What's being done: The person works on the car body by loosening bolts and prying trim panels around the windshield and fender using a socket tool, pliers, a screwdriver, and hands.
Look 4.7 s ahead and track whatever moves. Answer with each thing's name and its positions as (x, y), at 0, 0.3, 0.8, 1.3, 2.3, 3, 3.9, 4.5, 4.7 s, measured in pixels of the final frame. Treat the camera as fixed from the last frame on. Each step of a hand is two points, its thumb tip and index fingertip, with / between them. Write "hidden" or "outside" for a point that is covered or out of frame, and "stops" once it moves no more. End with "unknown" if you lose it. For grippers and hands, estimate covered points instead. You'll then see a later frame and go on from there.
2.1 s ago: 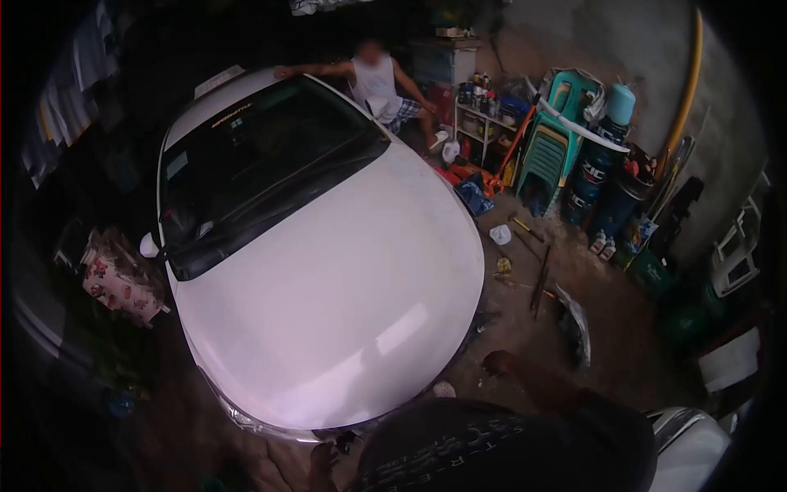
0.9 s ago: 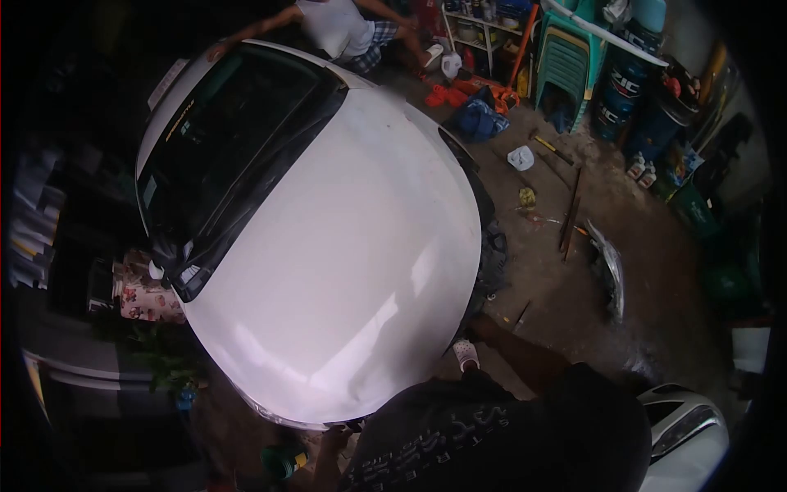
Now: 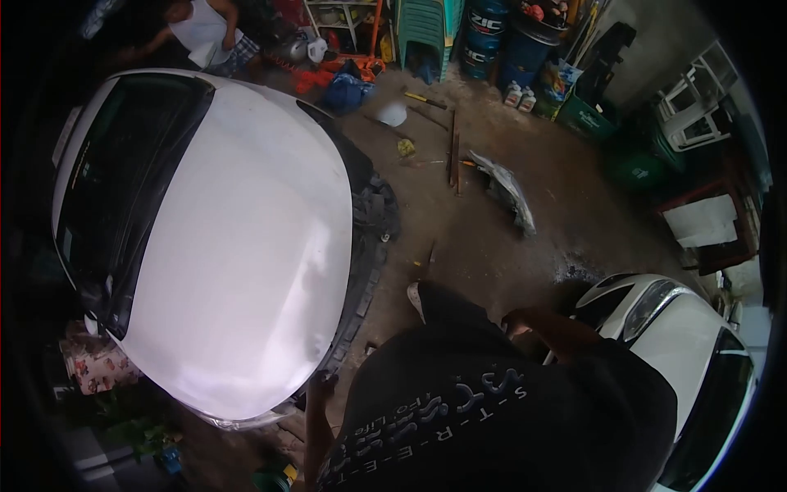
left hand: (338, 377)/(328, 371) (374, 351)/(361, 347) (394, 180)/(391, 177) (303, 110)/(295, 114) (240, 73)/(234, 74) (243, 70)/(236, 73) (206, 91)/(193, 100) (204, 88)/(193, 97) (210, 92)/(202, 98)
right hand: (506, 343)/(503, 328) (492, 237)/(479, 221) outside outside (190, 91)/(176, 89) (193, 97)/(180, 98) (191, 92)/(179, 95) stops

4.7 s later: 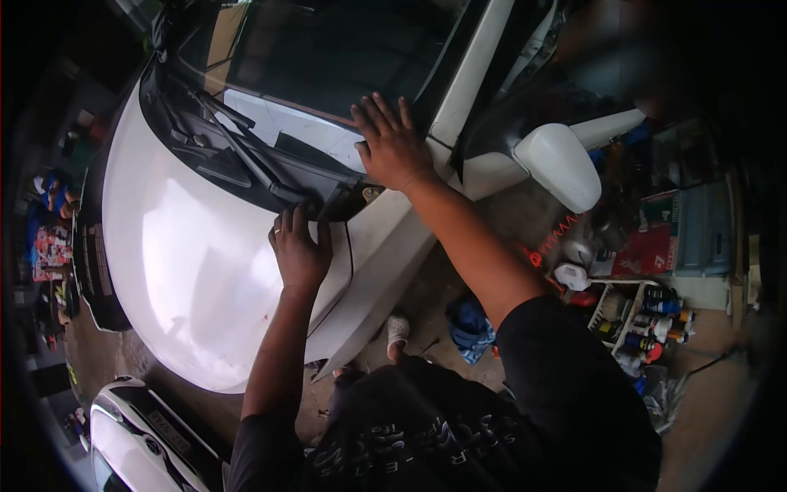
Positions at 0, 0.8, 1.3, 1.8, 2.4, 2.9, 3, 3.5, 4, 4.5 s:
left hand: (321, 223)/(308, 203) (268, 288)/(235, 276) (271, 281)/(237, 268) (266, 294)/(235, 281) (265, 283)/(235, 272) stops
right hand: (356, 144)/(354, 107) (380, 137)/(395, 100) (378, 147)/(380, 141) (365, 191)/(384, 187) (359, 181)/(387, 182) (378, 183)/(385, 180) (378, 184)/(387, 180) (369, 168)/(383, 166) (397, 164)/(400, 147) (408, 178)/(399, 163)

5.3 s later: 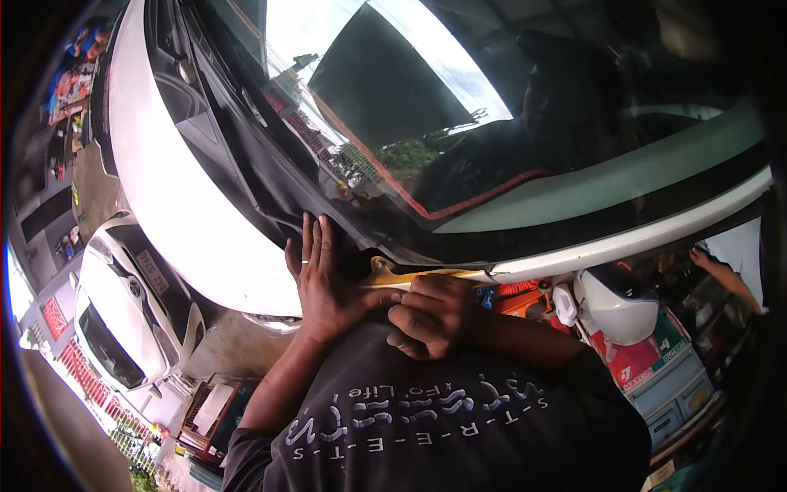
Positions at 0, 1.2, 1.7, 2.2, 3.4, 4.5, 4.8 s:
left hand: (396, 292)/(318, 215) outside outside outside (365, 397)/(365, 385) (315, 413)/(315, 402) (298, 411)/(296, 398)
right hand: (388, 336)/(396, 315) (329, 384)/(327, 371) (293, 392)/(293, 378) (323, 404)/(319, 388) (428, 367)/(429, 355) (424, 404)/(427, 393) (411, 406)/(415, 393)

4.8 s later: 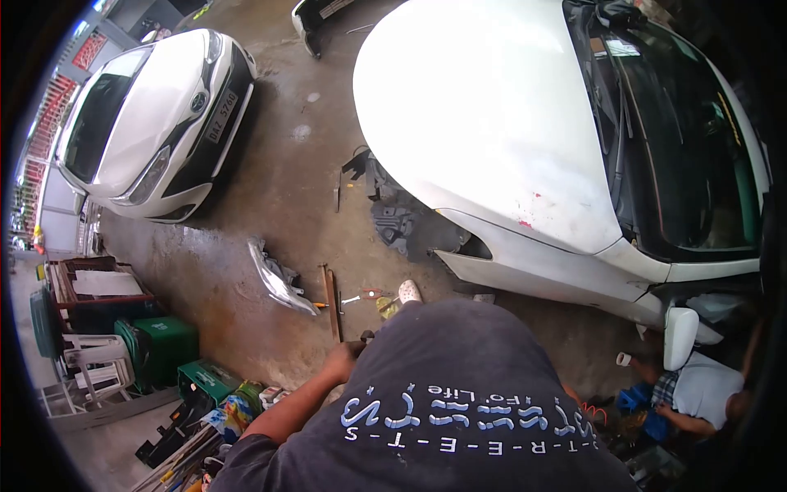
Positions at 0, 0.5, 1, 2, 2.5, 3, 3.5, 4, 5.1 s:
metal socket tool: (365, 337) (374, 343) (382, 342) (397, 317) (415, 310) (414, 314) (414, 311) hidden (333, 297)
left hand: (376, 363)/(367, 350) (389, 354)/(383, 342) (399, 350)/(397, 348) (403, 334)/(401, 330) (415, 319)/(413, 315) (416, 321)/(414, 318) (421, 323)/(418, 320) (424, 343)/(424, 340) (336, 314)/(336, 314)
right hand: (541, 397)/(537, 390) (541, 375)/(536, 368) (506, 330)/(496, 325) (418, 335)/(418, 332) (435, 331)/(437, 329) (437, 335)/(435, 338) (445, 329)/(443, 329) (473, 330)/(468, 328) (483, 158)/(492, 141)

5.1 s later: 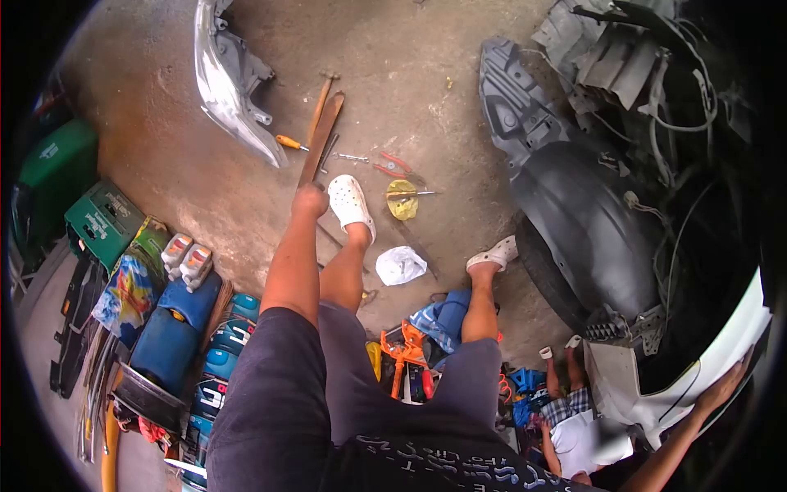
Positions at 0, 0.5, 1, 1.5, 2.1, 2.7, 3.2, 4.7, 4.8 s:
red-handled pliers: (392, 166) (392, 166) (407, 174) (445, 379) outside outside (662, 487) (725, 381) (725, 381)
metal socket tool: (328, 154) (340, 147) (373, 165) (489, 365) outside (663, 489) (668, 466) (675, 435) (671, 439)
left hand: (322, 193)/(321, 189) (336, 153)/(331, 154) (399, 172)/(398, 164) (459, 405)/(451, 392) outside outside/(660, 490) (671, 487)/(668, 476) (666, 431)/(669, 427) (666, 427)/(669, 425)

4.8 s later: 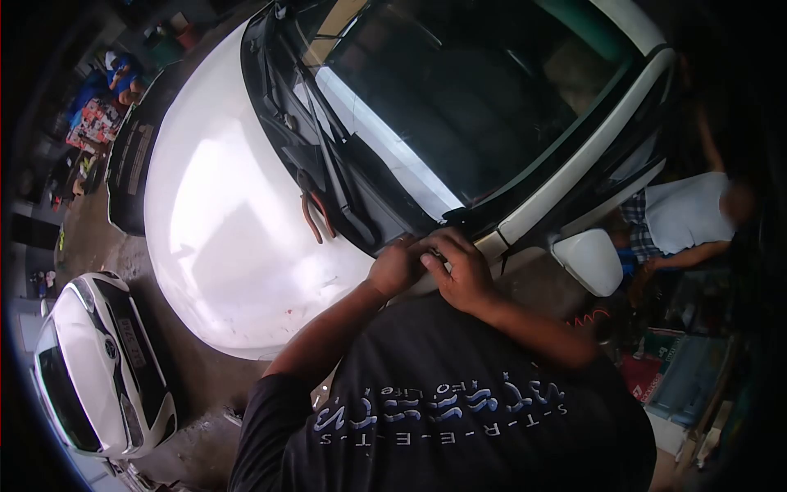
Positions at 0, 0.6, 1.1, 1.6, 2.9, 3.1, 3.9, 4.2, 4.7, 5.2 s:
metal socket tool: (429, 252) (423, 239) (409, 245) hidden (398, 236) (396, 245) (398, 244) (419, 232) (409, 247) (414, 242)
left hand: (426, 261)/(430, 249) (428, 256)/(425, 252) (421, 263)/(418, 250) (416, 260)/(413, 248) (396, 255)/(397, 239) (397, 257)/(399, 241) (391, 253)/(389, 242) (429, 259)/(426, 244) (413, 261)/(410, 248) (427, 256)/(425, 247)
right hand: (427, 259)/(427, 235) (435, 240)/(426, 245) (427, 254)/(428, 255) (414, 268)/(420, 267) (422, 260)/(428, 242) (424, 262)/(427, 252) (430, 267)/(436, 246) (428, 249)/(431, 229) (426, 260)/(427, 238) (425, 259)/(429, 239)

